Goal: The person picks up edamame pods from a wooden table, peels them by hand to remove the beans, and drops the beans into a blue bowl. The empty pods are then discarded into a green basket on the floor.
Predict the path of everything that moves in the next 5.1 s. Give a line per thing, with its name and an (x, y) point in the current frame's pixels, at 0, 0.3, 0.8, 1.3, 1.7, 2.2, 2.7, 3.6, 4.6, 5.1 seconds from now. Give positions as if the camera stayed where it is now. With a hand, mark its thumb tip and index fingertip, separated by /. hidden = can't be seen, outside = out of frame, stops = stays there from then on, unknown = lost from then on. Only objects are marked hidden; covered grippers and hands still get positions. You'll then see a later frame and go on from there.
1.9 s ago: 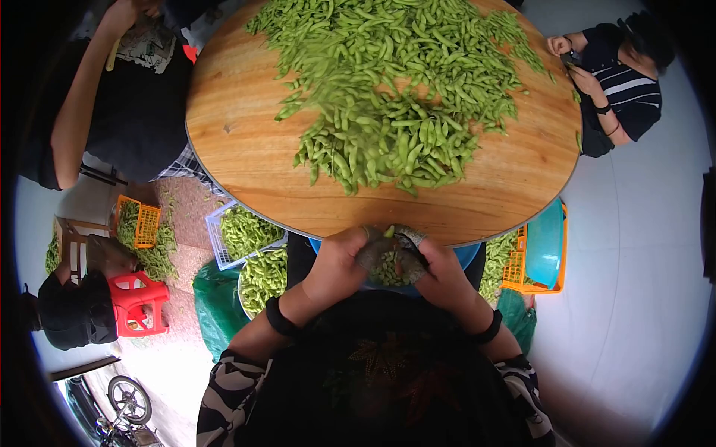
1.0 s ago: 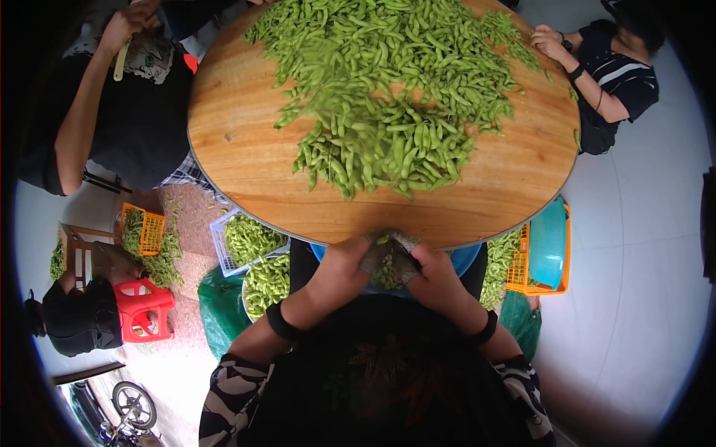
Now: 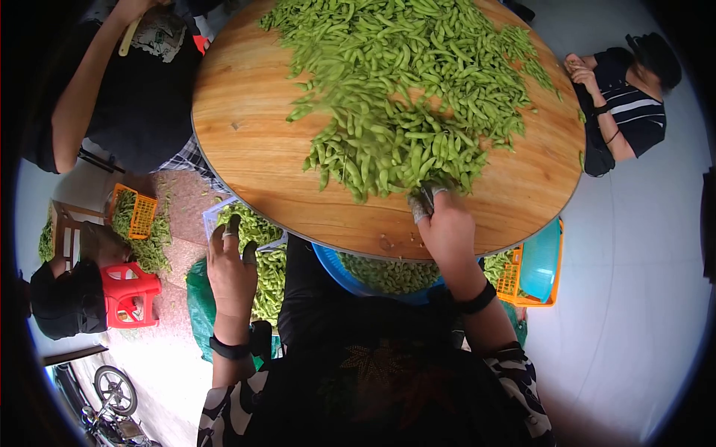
green edamame pod: hidden (408, 216) (398, 245) (396, 245) (392, 249) (394, 247) (400, 245) (400, 251) (397, 250) (394, 247)
left hand: (246, 242)/(234, 218) (358, 243)/(359, 222) (390, 253)/(394, 253) (387, 258)/(394, 246) (375, 251)/(383, 253) (382, 262)/(390, 259) (391, 256)/(395, 261) (381, 243)/(388, 271) (393, 254)/(394, 251) (383, 243)/(385, 261)
right hand: (414, 205)/(428, 196) (405, 224)/(419, 209) (414, 267)/(405, 248) (414, 277)/(401, 242) (406, 268)/(394, 260) (406, 271)/(393, 241) (407, 264)/(397, 239) (409, 252)/(400, 241) (406, 260)/(405, 250) (406, 260)/(409, 241)

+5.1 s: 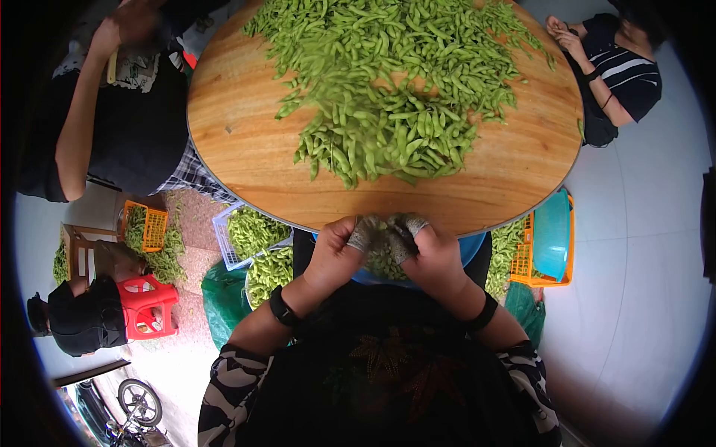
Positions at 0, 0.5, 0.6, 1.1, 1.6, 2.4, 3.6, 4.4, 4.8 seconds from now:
green edamame pod: (383, 227) (395, 242) (397, 243) (390, 243) (394, 238) (392, 223) hidden hidden hidden
left hand: (371, 224)/(375, 242) (387, 254)/(390, 260) (389, 260)/(392, 267) (389, 258)/(390, 259) (381, 256)/(383, 245) (379, 221)/(388, 216) (298, 214)/(303, 200) (389, 232)/(395, 220) (388, 235)/(393, 229)
right hand: (396, 239)/(397, 220) (399, 259)/(396, 246) (401, 258)/(395, 246) (401, 257)/(394, 248) (405, 233)/(394, 240) (408, 228)/(419, 226) (405, 224)/(407, 211) (405, 231)/(416, 212) (413, 243)/(405, 215)

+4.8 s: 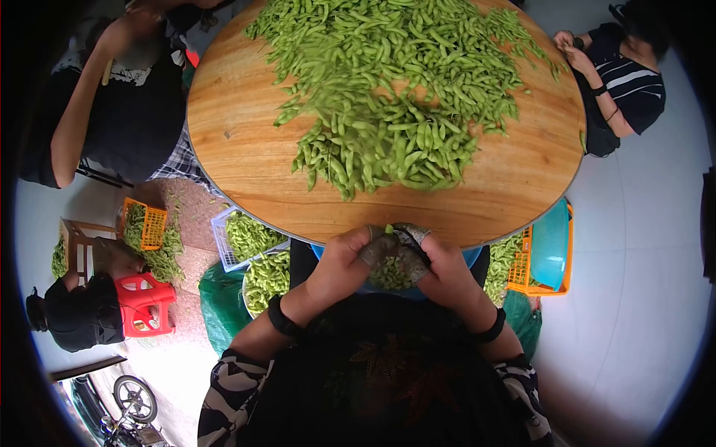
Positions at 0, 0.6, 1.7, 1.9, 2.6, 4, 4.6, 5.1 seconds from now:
green edamame pod: (389, 230) (384, 243) (385, 244) (372, 237) (288, 224) hidden hidden hidden
green edamame pod: hidden hidden hidden hidden hidden hidden (428, 209) (414, 255)
left hand: (384, 249)/(389, 243) (372, 253)/(382, 250) (379, 262)/(382, 252) (361, 249)/(361, 242) (280, 239)/(285, 237) (399, 203)/(400, 194) (418, 228)/(422, 217) (405, 270)/(418, 254)
right hand: (408, 258)/(401, 230) (400, 266)/(383, 248) (399, 257)/(404, 237) (400, 263)/(402, 246) (423, 229)/(427, 208) (453, 196)/(462, 180) (436, 225)/(439, 207) (424, 270)/(426, 261)

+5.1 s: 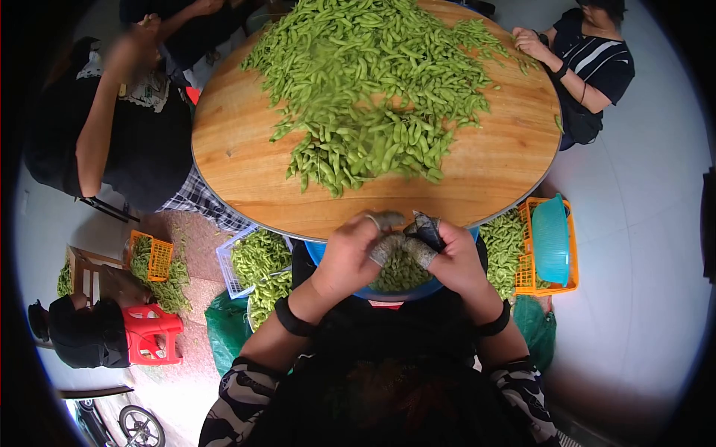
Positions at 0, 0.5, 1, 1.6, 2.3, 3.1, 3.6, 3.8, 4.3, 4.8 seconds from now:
green edamame pod: (397, 229) (388, 227) (389, 233) (393, 232) (392, 230) (394, 235) (384, 231) (378, 233) (367, 226) (255, 229)
left hand: (389, 243)/(399, 224) (378, 254)/(379, 248) (375, 253)/(376, 246) (385, 252)/(387, 257) (385, 247)/(389, 248) (382, 236)/(389, 250) (373, 242)/(378, 252) (368, 245)/(374, 250) (353, 228)/(360, 225) (266, 222)/(258, 208)
right hand: (409, 246)/(411, 237) (403, 264)/(392, 239) (399, 253)/(388, 226) (405, 251)/(390, 233) (406, 245)/(399, 233) (398, 249)/(401, 230) (392, 246)/(392, 225) (386, 253)/(388, 231) (400, 237)/(400, 225) (431, 185)/(441, 175)

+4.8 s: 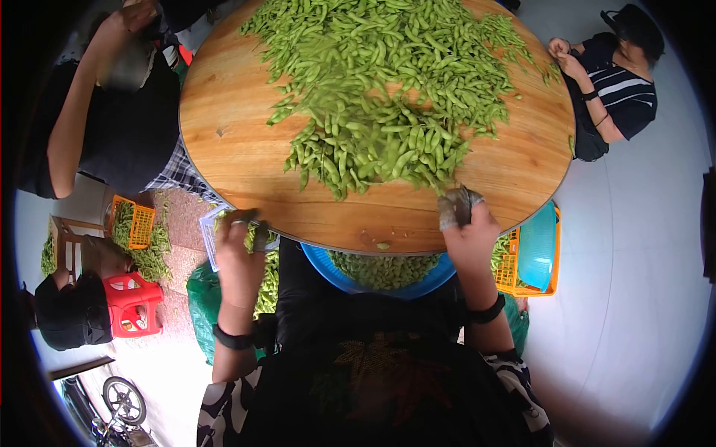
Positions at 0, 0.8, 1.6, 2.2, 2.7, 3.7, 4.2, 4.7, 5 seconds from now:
green edamame pod: hidden (389, 230) (389, 239) (379, 240) hidden hidden hidden hidden hidden
green edamame pod: hidden hidden hidden hidden hidden (373, 227) (373, 241) (374, 241) (381, 249)
left hand: (263, 227)/(254, 212) (380, 245)/(391, 237) (371, 234)/(381, 253) (366, 245)/(374, 250) (231, 236)/(222, 237) (371, 248)/(375, 245) (365, 256)/(361, 250) (371, 259)/(364, 261) (369, 266)/(373, 275)
right hand: (446, 207)/(457, 197) (403, 254)/(394, 225) (396, 245)/(394, 225) (398, 249)/(404, 231) (438, 213)/(443, 200) (390, 260)/(378, 233) (386, 258)/(372, 241) (392, 256)/(374, 240) (388, 258)/(391, 226)

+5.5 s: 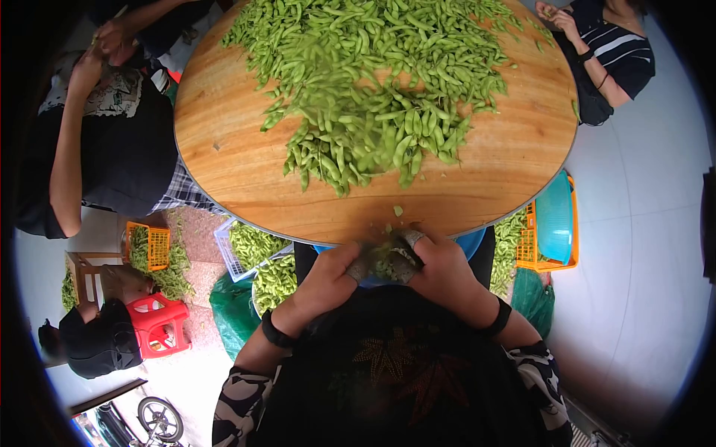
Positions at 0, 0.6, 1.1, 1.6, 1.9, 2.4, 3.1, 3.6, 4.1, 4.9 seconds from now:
green edamame pod: (383, 250) (387, 231) (408, 221) (326, 227) hidden hidden hidden hidden hidden hidden
green edamame pod: hidden hidden hidden hidden hidden hidden (410, 222) (387, 214) (387, 218) (392, 227)
left hand: (362, 266)/(373, 253) (372, 239)/(370, 229) (381, 243)/(384, 229) (326, 237)/(324, 221) (240, 252)/(227, 237) (394, 223)/(399, 219) (386, 227)/(397, 218) (380, 232)/(388, 226) (386, 239)/(391, 230) (382, 243)/(378, 247)
right hand: (398, 258)/(407, 243) (398, 250)/(405, 239) (419, 231)/(415, 221) (392, 226)/(400, 206) (390, 258)/(396, 238) (421, 219)/(427, 200) (514, 215)/(518, 199) (407, 234)/(398, 221) (405, 242)/(394, 236) (410, 241)/(395, 232)

